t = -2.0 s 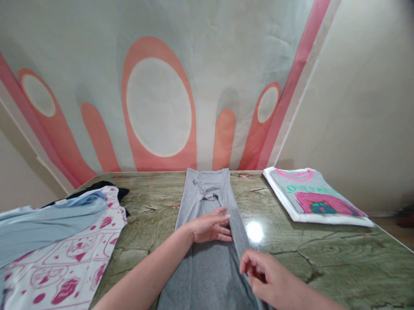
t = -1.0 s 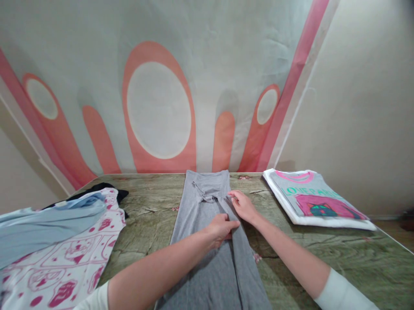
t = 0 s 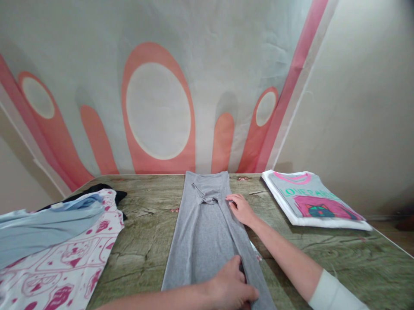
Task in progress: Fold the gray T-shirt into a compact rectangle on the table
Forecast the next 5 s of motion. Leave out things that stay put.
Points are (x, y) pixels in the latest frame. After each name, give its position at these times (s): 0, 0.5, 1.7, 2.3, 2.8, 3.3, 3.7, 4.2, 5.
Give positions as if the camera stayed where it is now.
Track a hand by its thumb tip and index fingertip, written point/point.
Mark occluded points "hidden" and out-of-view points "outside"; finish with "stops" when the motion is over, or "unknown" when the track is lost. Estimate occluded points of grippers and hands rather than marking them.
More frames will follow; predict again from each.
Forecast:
gray T-shirt: (209, 232) (209, 229) (209, 215) (208, 213) (216, 219) (228, 216) (228, 217) (223, 217) (213, 217)
right hand: (233, 204)/(226, 201) (232, 204)/(225, 202) (209, 190)/(207, 191) (200, 188)/(201, 189) (249, 174)/(249, 173) (262, 179)/(266, 181) (264, 178)/(263, 177) (240, 168)/(239, 167) (226, 211)/(220, 204)

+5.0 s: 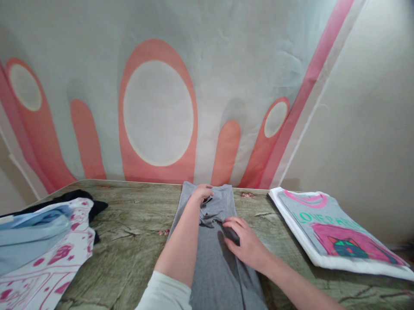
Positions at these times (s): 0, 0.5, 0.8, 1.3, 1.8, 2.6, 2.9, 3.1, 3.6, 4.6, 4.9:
gray T-shirt: (212, 245) (212, 245) (212, 244) (212, 245) (212, 246) (210, 251) (210, 252) (210, 252) (213, 255) (216, 267) (209, 274)
left hand: (215, 195)/(214, 189) (213, 194)/(213, 190) (209, 198)/(210, 192) (201, 197)/(202, 193) (199, 197)/(202, 192) (202, 195)/(203, 191) (205, 187)/(206, 180) (220, 186)/(225, 179) (224, 214)/(221, 212) (240, 243)/(245, 243) (243, 281)/(247, 282)
right hand: (230, 241)/(223, 229) (231, 225)/(226, 222) (230, 203)/(226, 195) (227, 195)/(225, 188) (227, 198)/(226, 191) (233, 228)/(227, 215) (240, 233)/(233, 220) (237, 252)/(232, 245) (235, 251)/(239, 258) (250, 237)/(241, 232) (250, 238)/(242, 234)

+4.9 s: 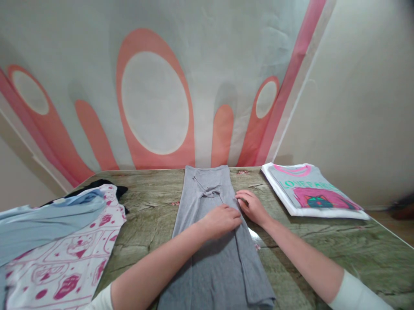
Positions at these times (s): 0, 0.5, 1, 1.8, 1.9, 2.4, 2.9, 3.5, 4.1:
left hand: (234, 225)/(237, 226) (234, 238)/(239, 238) (241, 270)/(245, 270) (247, 301)/(255, 290) (248, 303)/(255, 293) (208, 242)/(205, 238) (195, 240)/(193, 243) (201, 248)/(202, 226) (175, 263)/(180, 234)
right hand: (241, 200)/(235, 198) (240, 206)/(233, 203) (259, 247)/(253, 245) (286, 304)/(273, 294) (285, 303)/(274, 294) (284, 305)/outside outside (281, 293)/(278, 297) (289, 301)/(281, 301)

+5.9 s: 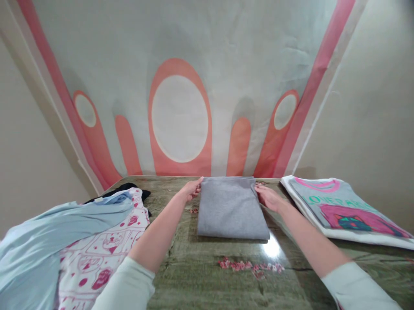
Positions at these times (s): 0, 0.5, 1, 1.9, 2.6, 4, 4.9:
gray T-shirt: (231, 209) (230, 211) (230, 206) (229, 208) (228, 205) (217, 198) (216, 207)
left hand: (205, 179)/(204, 187) (209, 187)/(207, 181) (205, 181)/(207, 178) (212, 188)/(210, 181) (260, 233)/(262, 214) (238, 222)/(244, 214) (190, 196)/(188, 191)
right hand: (253, 189)/(251, 191) (245, 188)/(251, 192) (248, 179)/(246, 180) (251, 181)/(250, 177) (252, 180)/(250, 175) (254, 185)/(249, 181) (244, 200)/(247, 196)

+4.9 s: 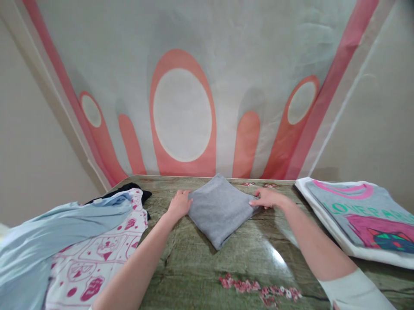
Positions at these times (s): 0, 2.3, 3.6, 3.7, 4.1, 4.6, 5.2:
gray T-shirt: (220, 210) (227, 245) (229, 224) (229, 223) (229, 223) (230, 223) (232, 221)
left hand: (191, 199)/(190, 192) (194, 282)/(207, 276) (223, 184)/(224, 179) (223, 183)/(227, 180) (221, 183)/(227, 181) (218, 186)/(224, 186) (219, 187)/(223, 187)

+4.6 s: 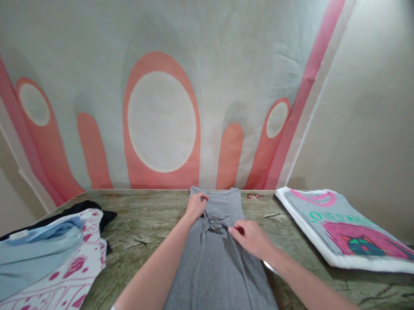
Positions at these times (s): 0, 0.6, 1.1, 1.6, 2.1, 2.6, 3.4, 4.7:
gray T-shirt: (217, 247) (219, 242) (218, 243) (217, 246) (218, 246) (217, 247) (224, 243) (233, 247)
left hand: (203, 201)/(209, 200) (204, 202)/(208, 201) (204, 203)/(209, 203) (204, 202)/(208, 202) (204, 202)/(208, 203) (204, 202)/(207, 198) (231, 193)/(234, 191) (234, 196)/(238, 195)
right hand: (234, 226)/(238, 235) (238, 201)/(236, 195) (232, 197)/(233, 190) (237, 210)/(234, 202) (241, 218)/(237, 210) (243, 215)/(240, 209) (253, 189)/(250, 193) (260, 186)/(262, 189)

